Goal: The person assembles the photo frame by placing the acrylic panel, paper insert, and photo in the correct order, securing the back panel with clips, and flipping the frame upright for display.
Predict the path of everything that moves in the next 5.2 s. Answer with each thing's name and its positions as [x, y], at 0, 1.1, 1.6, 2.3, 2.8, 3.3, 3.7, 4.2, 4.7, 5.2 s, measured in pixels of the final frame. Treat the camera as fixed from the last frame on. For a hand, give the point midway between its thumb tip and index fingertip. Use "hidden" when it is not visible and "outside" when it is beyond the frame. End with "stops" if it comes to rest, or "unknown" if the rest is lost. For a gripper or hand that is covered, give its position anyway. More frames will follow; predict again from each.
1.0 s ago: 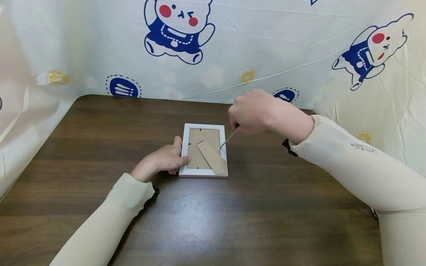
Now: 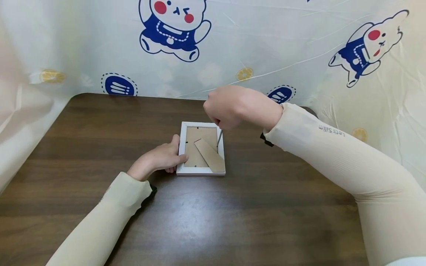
pink and white photo frame: [202, 148] [199, 157] [200, 148] stops
black-handled screwdriver: [222, 129] hidden [231, 128] [246, 132] [243, 131] [240, 129] [234, 127] [246, 130] [245, 130] [241, 130]
right hand: [219, 121] [168, 131] [228, 128] [244, 134] [240, 133] [237, 130] [232, 127] [244, 132] [244, 132] [240, 130]

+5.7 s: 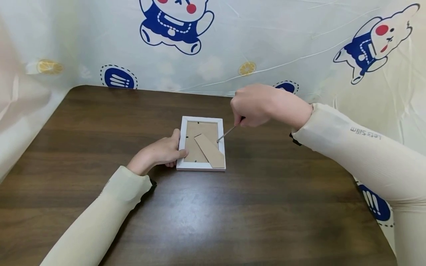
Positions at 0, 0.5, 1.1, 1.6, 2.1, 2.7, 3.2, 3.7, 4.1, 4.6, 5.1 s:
black-handled screwdriver: [236, 126] [249, 124] [270, 124] [274, 128] [278, 131] [280, 133] stops
right hand: [234, 125] [247, 128] [264, 125] [267, 129] [273, 133] [276, 136] [278, 137] [278, 136] [278, 129] [256, 118] [231, 111]

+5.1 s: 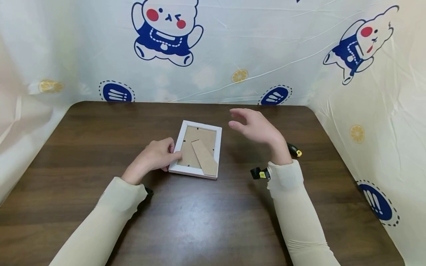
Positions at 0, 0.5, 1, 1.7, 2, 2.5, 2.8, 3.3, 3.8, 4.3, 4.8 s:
pink and white photo frame: [197, 149] [196, 145] [194, 142] [190, 138] [187, 135] [181, 132] [184, 131] [192, 131] [202, 132] [204, 135] [204, 137]
left hand: [169, 155] [169, 150] [169, 145] [167, 138] [165, 133] [167, 131] [173, 133] [184, 136] [194, 144] [202, 150] [206, 153]
right hand: [224, 117] [216, 117] [214, 117] [213, 117] [212, 117] [210, 115] [209, 115] [207, 114] [208, 112] [210, 115] [211, 119]

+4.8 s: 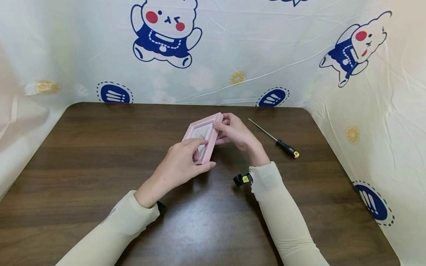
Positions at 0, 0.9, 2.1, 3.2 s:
left hand: [205, 155] [192, 152] [184, 155] [185, 156]
right hand: [210, 120] [218, 121] [221, 125] [220, 130]

